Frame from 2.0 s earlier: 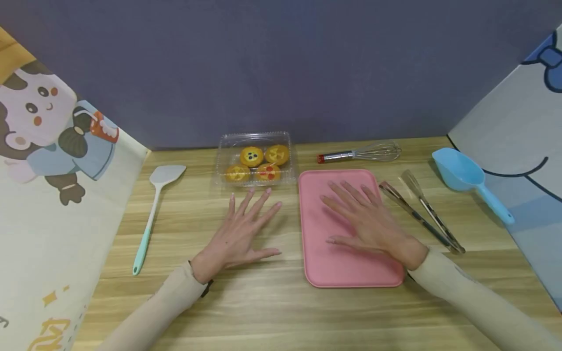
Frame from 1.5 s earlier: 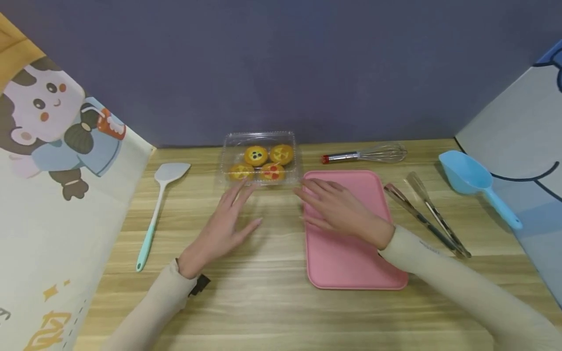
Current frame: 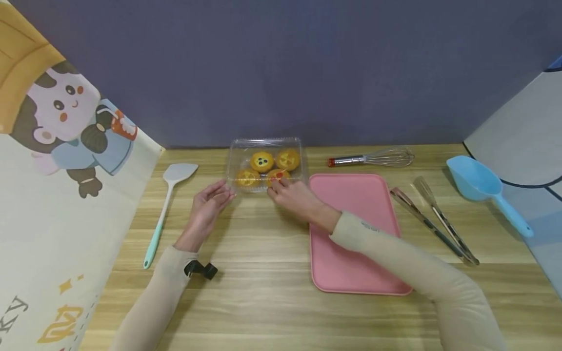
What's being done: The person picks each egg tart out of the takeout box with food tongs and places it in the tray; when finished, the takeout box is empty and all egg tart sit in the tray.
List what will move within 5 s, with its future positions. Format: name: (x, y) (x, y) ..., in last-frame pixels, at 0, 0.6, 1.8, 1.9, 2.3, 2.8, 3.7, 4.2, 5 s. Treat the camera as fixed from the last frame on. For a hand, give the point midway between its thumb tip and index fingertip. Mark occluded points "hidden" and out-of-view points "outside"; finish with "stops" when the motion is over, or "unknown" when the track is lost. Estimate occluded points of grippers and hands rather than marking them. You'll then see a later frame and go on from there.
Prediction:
clear plastic takeout box: (265, 167) (265, 187) (264, 195) (264, 195) (263, 195) (263, 195) (263, 193) (264, 198) (264, 207)
egg tart with yellow fruit topping: (249, 178) (245, 198) (244, 208) (244, 208) (244, 208) (245, 209) (244, 209) (243, 221) (237, 238)
egg tart with blueberries: (262, 162) (260, 178) (260, 187) (260, 187) (260, 187) (260, 187) (260, 188) (260, 198) (256, 214)
egg tart with red strawberries: (278, 177) (278, 196) (278, 206) (278, 206) (278, 206) (274, 205) (278, 209) (279, 222) (274, 241)
egg tart with yellow fruit topping: (288, 160) (288, 176) (288, 185) (288, 185) (288, 184) (288, 185) (288, 187) (289, 197) (286, 215)
left hand: (227, 187) (224, 208) (225, 221) (224, 222) (223, 222) (225, 223) (226, 195) (224, 206) (220, 220)
right hand: (280, 191) (276, 211) (274, 223) (274, 222) (274, 220) (275, 209) (304, 161) (310, 154) (309, 187)

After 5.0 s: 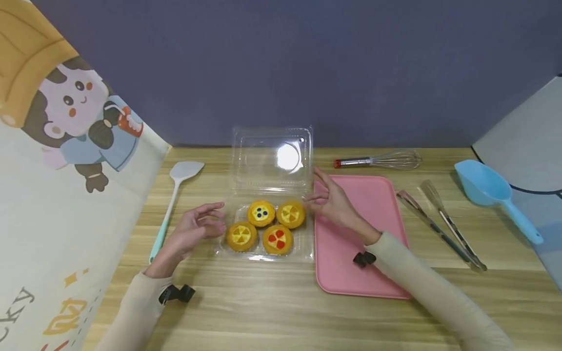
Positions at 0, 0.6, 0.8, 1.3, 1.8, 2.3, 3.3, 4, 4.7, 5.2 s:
metal food tongs: (443, 227) (443, 227) (443, 227) (443, 227) (443, 227) (443, 227) (436, 219) (383, 197) (311, 205) (290, 212)
right hand: (313, 187) (312, 191) (312, 191) (340, 196) (412, 205) (453, 221) (447, 221) (394, 205) (316, 209) (290, 214)

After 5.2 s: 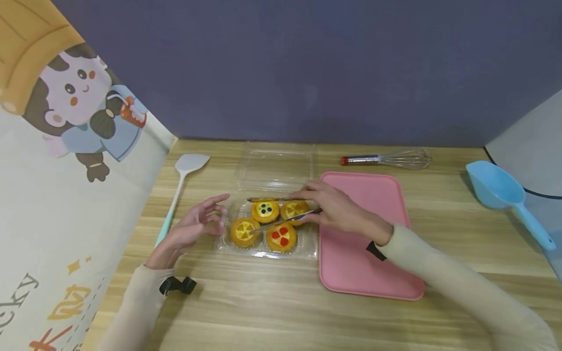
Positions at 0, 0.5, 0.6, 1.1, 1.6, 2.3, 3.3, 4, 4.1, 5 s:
metal food tongs: (296, 209) (284, 208) (282, 209) (275, 208) (273, 209) (294, 185) (374, 141) (390, 145) stops
egg tart with yellow fruit topping: (245, 232) (245, 232) (245, 232) (245, 232) (243, 232) (257, 210) (324, 155) (346, 156) (345, 156) (354, 144)
left hand: (225, 215) (225, 214) (225, 215) (224, 215) (224, 215) (237, 204) (241, 200) stops
right hand: (296, 210) (286, 211) (284, 211) (276, 209) (273, 211) (291, 191) (366, 153) (386, 157) stops

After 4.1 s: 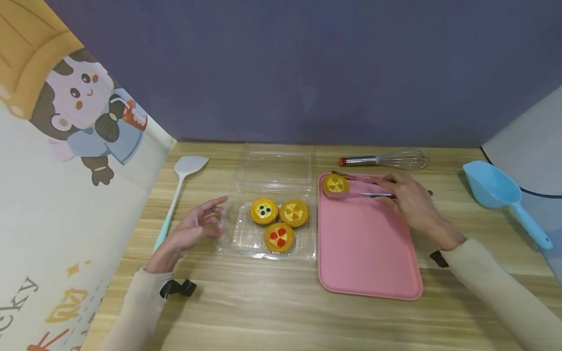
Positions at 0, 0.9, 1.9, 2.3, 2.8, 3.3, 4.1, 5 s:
metal food tongs: (376, 186) (376, 186) (339, 189) (319, 196) (310, 198) stops
egg tart with yellow fruit topping: (335, 185) (347, 173) stops
left hand: (223, 217) (223, 217) (236, 213) stops
right hand: (380, 189) (380, 189) (342, 192) (320, 198) (311, 199) (303, 201) stops

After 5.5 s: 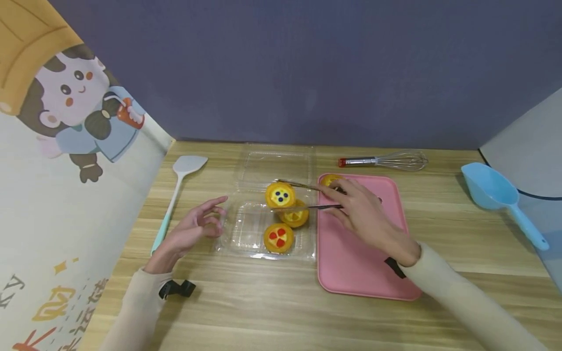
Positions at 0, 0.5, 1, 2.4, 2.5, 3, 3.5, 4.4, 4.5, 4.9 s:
metal food tongs: (322, 197) (387, 184) (409, 193) (415, 198) (415, 197) (377, 196) (329, 205) (308, 211) (306, 212) (301, 213)
egg tart with blueberries: (280, 197) (341, 177) (369, 184) stops
right hand: (323, 199) (388, 188) (415, 199) (419, 203) (417, 204) (382, 202) (333, 208) (316, 213) (314, 212) (307, 212)

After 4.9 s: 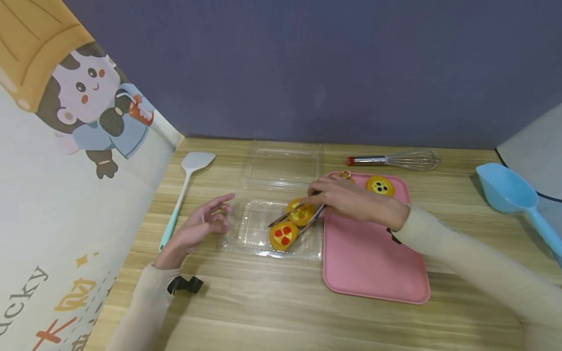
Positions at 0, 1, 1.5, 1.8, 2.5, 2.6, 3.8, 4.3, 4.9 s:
metal food tongs: (307, 212) (304, 210) (304, 210) (302, 208) (333, 201) (344, 199) (386, 221) (385, 221) (392, 217)
egg tart with red strawberries: (284, 236) (273, 229) (272, 228) (270, 227) (296, 207) (303, 205) (343, 218) stops
right hand: (314, 211) (306, 211) (305, 211) (304, 210) (339, 204) (347, 203) (392, 224) (391, 224) (396, 221)

